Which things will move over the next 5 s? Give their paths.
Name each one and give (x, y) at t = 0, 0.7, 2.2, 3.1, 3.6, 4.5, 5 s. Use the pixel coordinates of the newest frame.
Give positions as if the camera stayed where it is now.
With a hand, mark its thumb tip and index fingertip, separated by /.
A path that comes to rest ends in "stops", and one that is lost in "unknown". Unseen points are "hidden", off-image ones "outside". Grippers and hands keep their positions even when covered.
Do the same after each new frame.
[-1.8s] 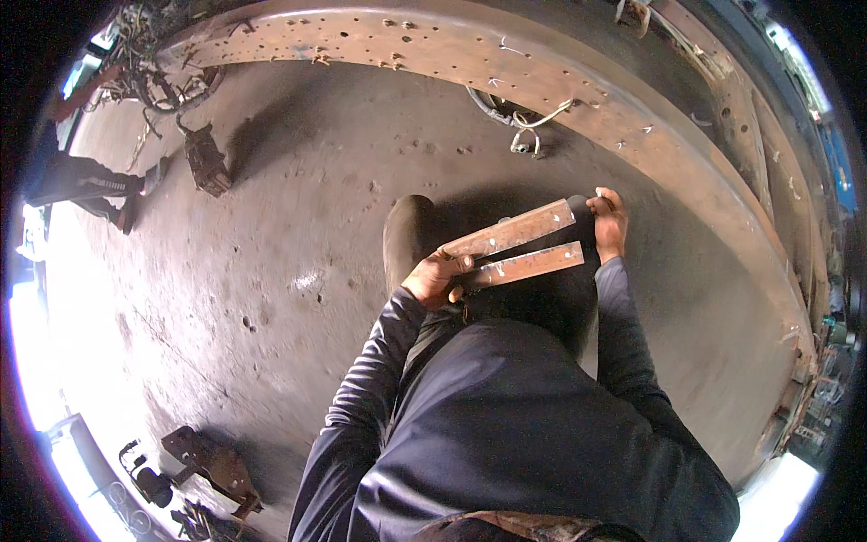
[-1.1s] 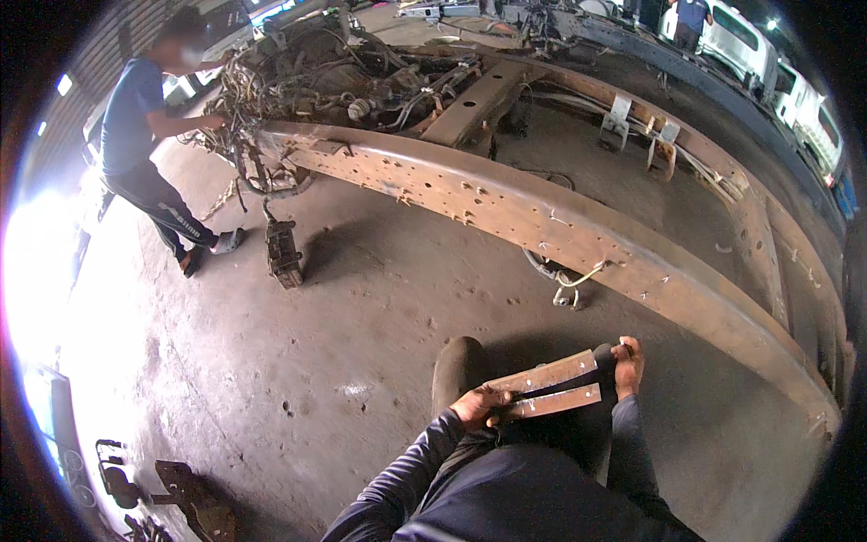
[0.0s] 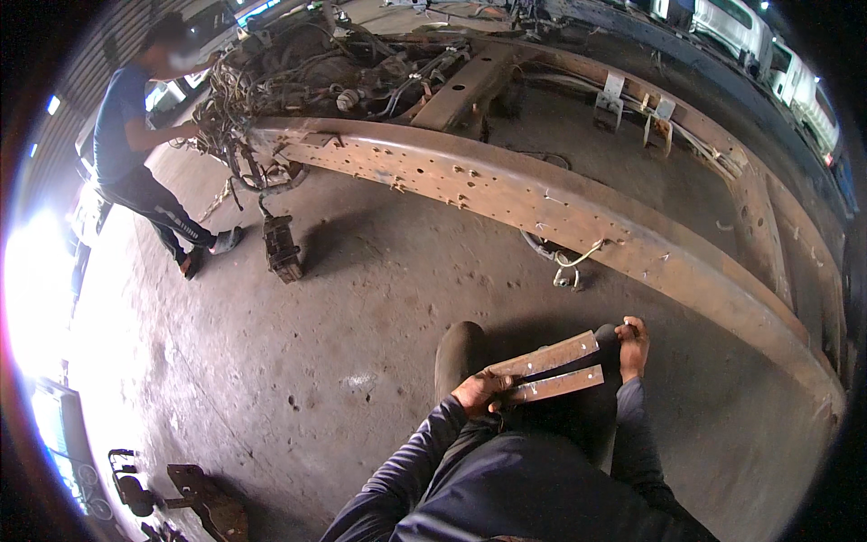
right hand: (623, 325)/(625, 321) (623, 324)/(623, 321) (598, 364)/(597, 347) (600, 364)/(602, 360) stops

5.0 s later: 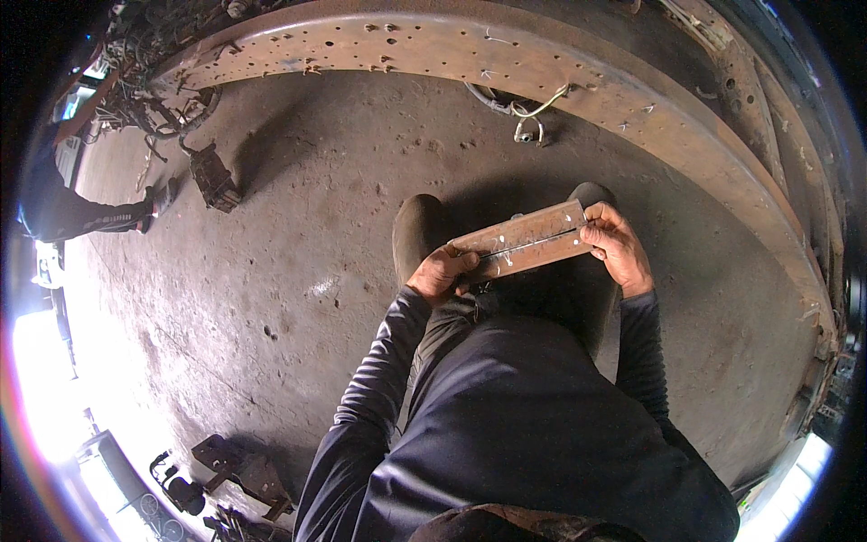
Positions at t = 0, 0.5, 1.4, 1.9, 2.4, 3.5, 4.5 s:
pair of rusty metal strips with white marks: (519, 243) (520, 243) (532, 235) (530, 230) stops
left hand: (479, 254)/(490, 249) (480, 255)/(491, 251) (493, 251)/(501, 252) (494, 249)/(505, 243) (502, 244)/(510, 237) (501, 239)/(505, 242) (503, 241)/(512, 234)
right hand: (585, 227)/(586, 220) (586, 227)/(586, 222) (604, 210)/(594, 209) (603, 200)/(597, 200) (605, 201)/(602, 193) (603, 197)/(597, 196) (601, 201)/(599, 203)

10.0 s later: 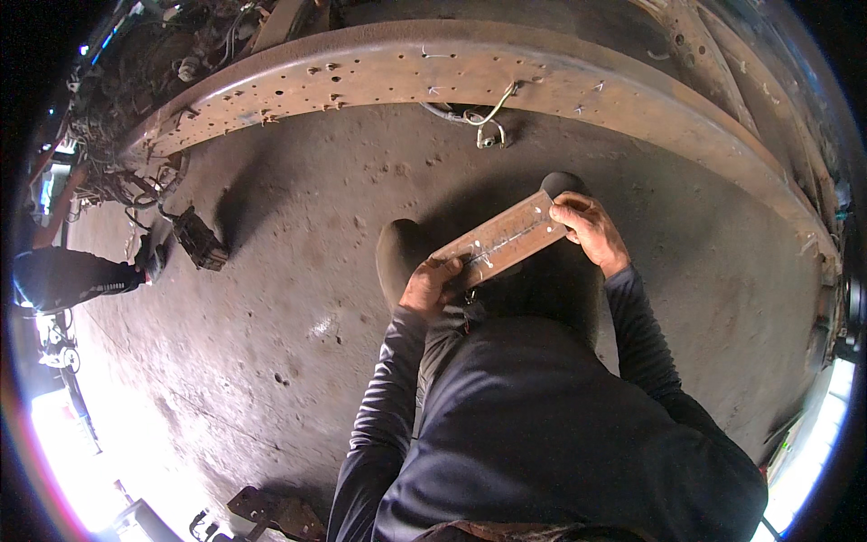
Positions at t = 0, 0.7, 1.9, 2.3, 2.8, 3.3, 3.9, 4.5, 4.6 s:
left hand: (456, 257)/(465, 263) (459, 258)/(467, 256) (458, 256)/(467, 247) (458, 253)/(471, 253) (457, 260)/(467, 252) (446, 256)/(453, 244) (460, 254)/(469, 244) (459, 264)/(471, 253) (459, 263)/(470, 252)
right hand: (555, 209)/(559, 217) (556, 209)/(558, 217) (557, 208)/(561, 217) (557, 207)/(562, 215) (569, 199)/(567, 209) (594, 110)/(596, 90) (579, 96)/(589, 82) (565, 102)/(587, 86) (566, 103)/(589, 85)

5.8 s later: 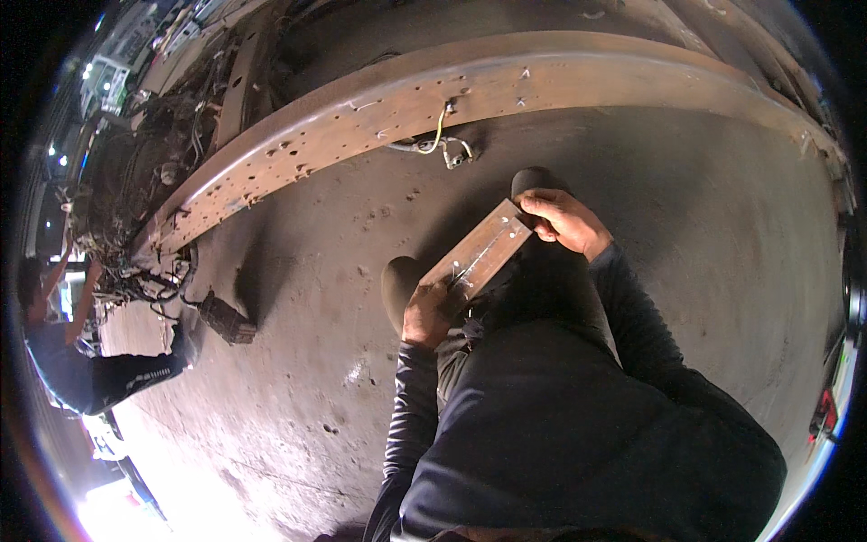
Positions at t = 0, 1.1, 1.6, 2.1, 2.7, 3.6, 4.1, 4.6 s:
right hand: (525, 198)/(519, 208) (523, 221)/(514, 204) (523, 216)/(515, 203) stops

